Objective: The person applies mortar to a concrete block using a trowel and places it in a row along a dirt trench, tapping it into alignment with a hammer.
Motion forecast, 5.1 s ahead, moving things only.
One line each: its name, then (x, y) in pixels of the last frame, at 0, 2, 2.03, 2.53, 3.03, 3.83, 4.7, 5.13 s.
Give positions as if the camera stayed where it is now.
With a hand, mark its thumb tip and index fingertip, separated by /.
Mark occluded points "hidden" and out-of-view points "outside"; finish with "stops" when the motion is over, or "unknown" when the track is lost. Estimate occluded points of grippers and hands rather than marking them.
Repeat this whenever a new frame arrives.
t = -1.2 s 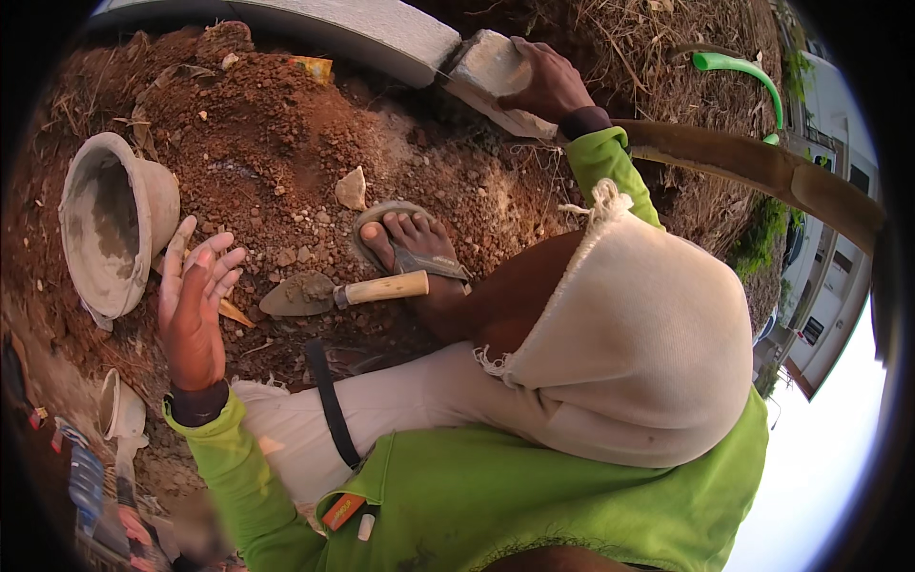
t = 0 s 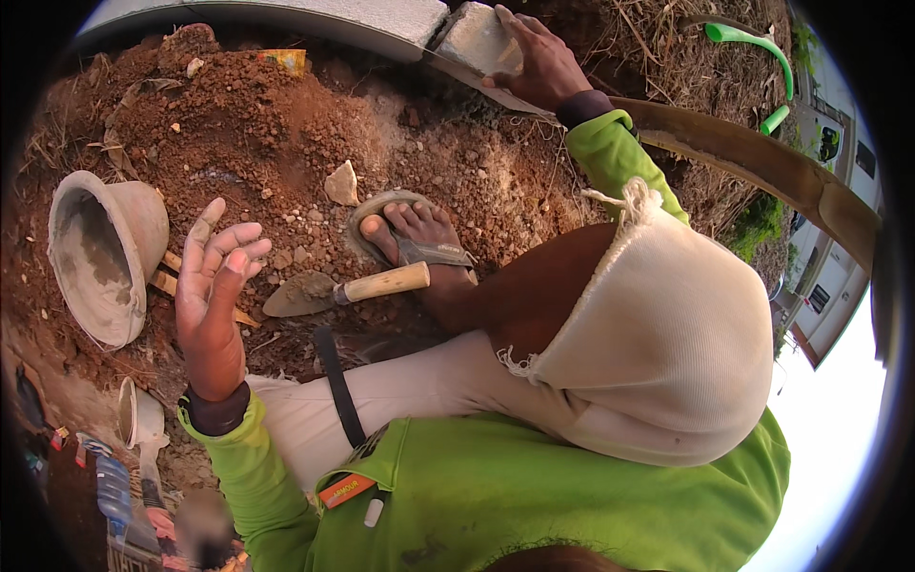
short concrete block: (479, 47) (486, 53) (481, 51) (505, 58) (505, 58) (505, 58) (505, 67) (506, 72)
claw hammer with wooden handle: (172, 262) (172, 262) (172, 262) (198, 276) (171, 286) (286, 167) (596, 134) (593, 138)
left hand: (233, 252)/(223, 203) (191, 292)/(178, 301) (192, 290)/(176, 302) (191, 245)/(181, 256) (182, 259)/(178, 278) (351, 247)/(340, 256) (498, 57)/(525, 39) (508, 57)/(535, 37)
right hand: (498, 73)/(508, 3) (493, 61)/(484, 0) (492, 61)/(483, 0) (415, 69)/(418, 42) (362, 145)/(355, 120) (295, 247)/(294, 222) (558, 158)/(560, 160) (558, 156)/(561, 158)

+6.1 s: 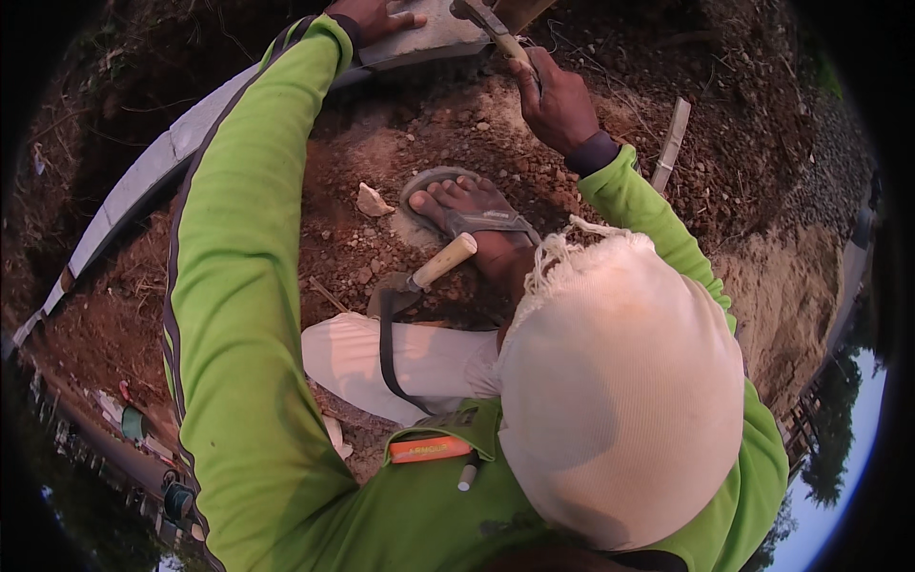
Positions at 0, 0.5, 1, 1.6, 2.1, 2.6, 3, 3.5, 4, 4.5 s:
claw hammer with wooden handle: (502, 37) (500, 41) (482, 50) (447, 54) (451, 48) (481, 50) (474, 53) (457, 52) (440, 46) (439, 56)
left hand: (418, 20)/outside (419, 20)/outside (416, 21)/outside (379, 27)/(374, 1) (366, 29)/outside (393, 33)/outside (395, 36)/(381, 1) (394, 33)/outside (365, 25)/(369, 5) (365, 32)/(358, 6)
right hand: (512, 67)/(522, 63) (512, 72)/(521, 67) (496, 75)/(508, 70) (464, 76)/(468, 67) (469, 73)/(473, 62) (496, 74)/(502, 60) (491, 81)/(495, 67) (474, 75)/(477, 64) (455, 71)/(460, 55) (458, 80)/(462, 68)

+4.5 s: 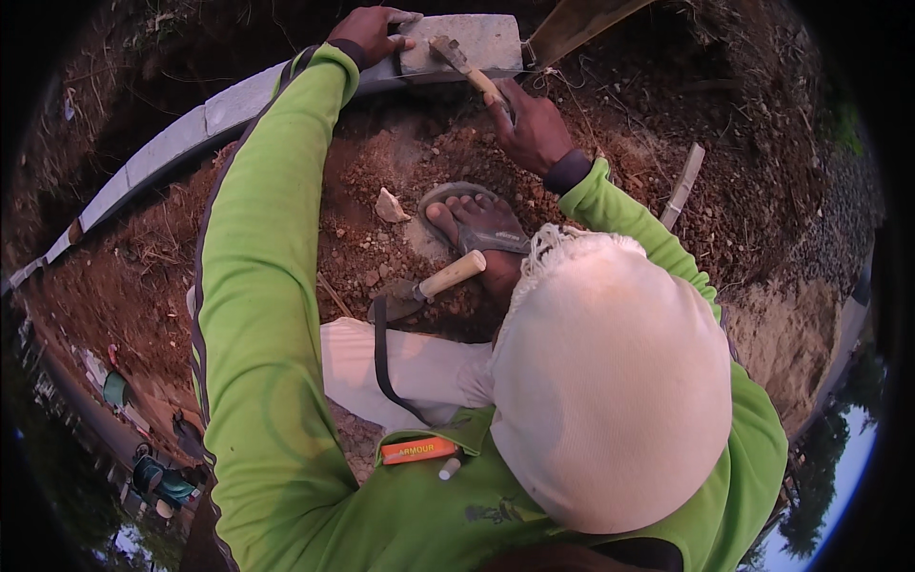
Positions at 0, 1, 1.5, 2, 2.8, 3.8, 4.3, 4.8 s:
claw hammer with wooden handle: (476, 76) (332, 238) (272, 276) (284, 283) (298, 286) (330, 290) stops
trowel with wooden handle: (422, 289) (422, 289) (422, 289) (419, 289) (416, 289) (502, 96) (339, 154) (285, 200)
left hand: (410, 41)/(406, 15) (302, 254)/(324, 227) (285, 269)/(294, 253) (265, 303)/(288, 285) (296, 282)/(312, 270) (289, 323)/(295, 321) (365, 293)/(340, 288) (368, 319)/(370, 316)
right hand: (491, 101)/(496, 90) (370, 241)/(362, 223) (434, 305)/(431, 276) (418, 247)/(407, 225) (418, 237)/(414, 222) (518, 130)/(527, 108) (356, 185)/(366, 166) (283, 232)/(295, 227)

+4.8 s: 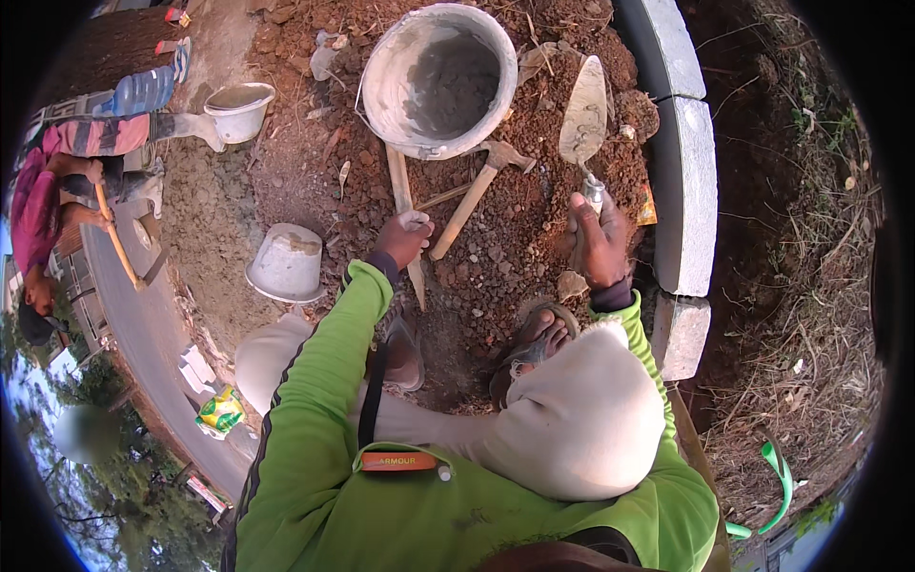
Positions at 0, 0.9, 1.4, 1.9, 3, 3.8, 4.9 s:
trowel with wooden handle: (588, 169) (628, 413) (633, 377) (639, 372) (634, 333) (642, 338) (650, 289)
left hand: (429, 224)/(428, 220) (393, 185)/(401, 163) (357, 191)/(367, 167) (355, 197)/(362, 174) (365, 198)/(373, 175) (373, 199)/(382, 175) (385, 207)/(391, 180)
right hand: (576, 197)/(576, 206) (620, 424)/(621, 423) (619, 387)/(621, 387) (636, 382)/(634, 375) (650, 345)/(629, 353) (626, 347)/(641, 345) (626, 309)/(643, 300)

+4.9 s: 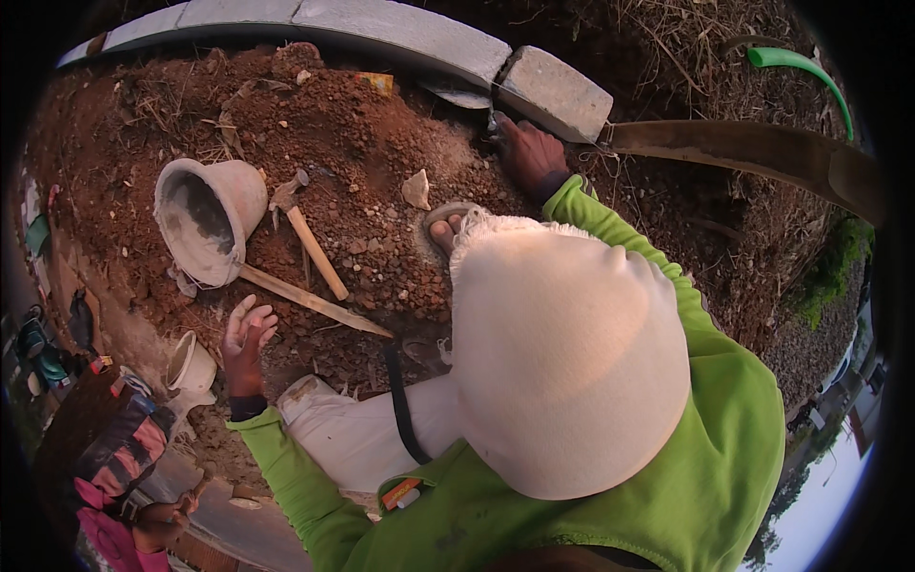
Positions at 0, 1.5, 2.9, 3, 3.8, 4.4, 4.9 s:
claw hammer with wooden handle: (310, 243) (310, 243) (310, 243) (310, 243) (310, 243) (303, 231) (282, 285)
trowel with wooden handle: (486, 110) (590, 168) (418, 60) (394, 61) (220, 78) (265, 83) (158, 111)
left hand: (255, 318)/(251, 298) (247, 342)/(242, 322) (257, 352)/(253, 334) (260, 358)/(257, 341) (270, 353)/(265, 347) (334, 257)/(324, 261) (319, 321)/(309, 310)
right hand: (499, 145)/(502, 122) (592, 197)/(599, 181) (412, 89)/(425, 73) (389, 87)/(405, 67) (222, 119)/(237, 109) (261, 122)/(274, 110) (159, 155)/(171, 135)

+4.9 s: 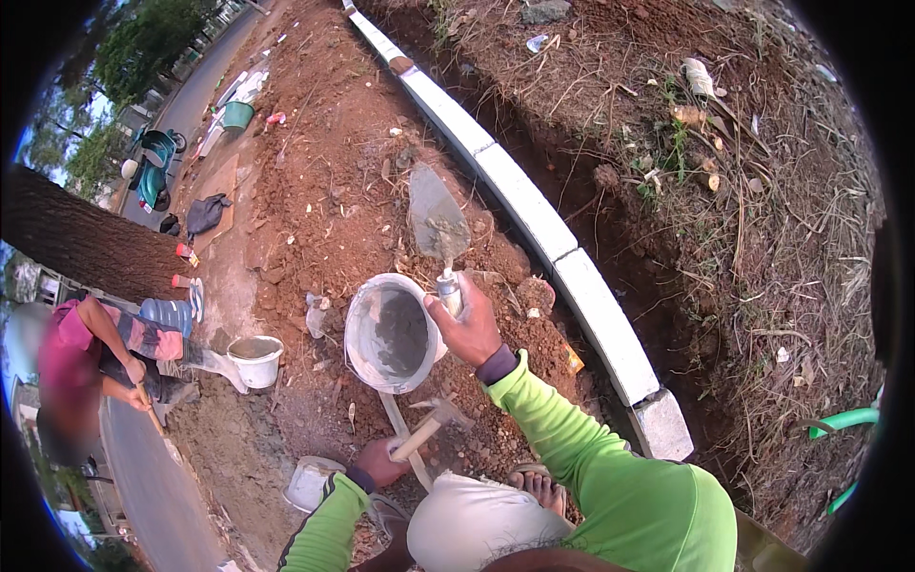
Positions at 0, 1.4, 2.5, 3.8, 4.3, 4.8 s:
claw hammer with wooden handle: (419, 436) (361, 464) stops
trowel with wooden handle: (448, 266) (526, 400) (555, 416) (499, 451) (489, 449) (479, 454)
grey mortar bucket: (393, 332) (393, 332) (340, 222) (350, 230) stops
left hand: (409, 464)/(405, 450) (357, 385)/(354, 373) (354, 248)/(359, 247) unknown
right hand: (429, 301)/(443, 292) (520, 444)/(528, 433) (549, 455)/(560, 444) (508, 475)/(517, 466) (480, 460)/(489, 455) (450, 479)/(459, 476)

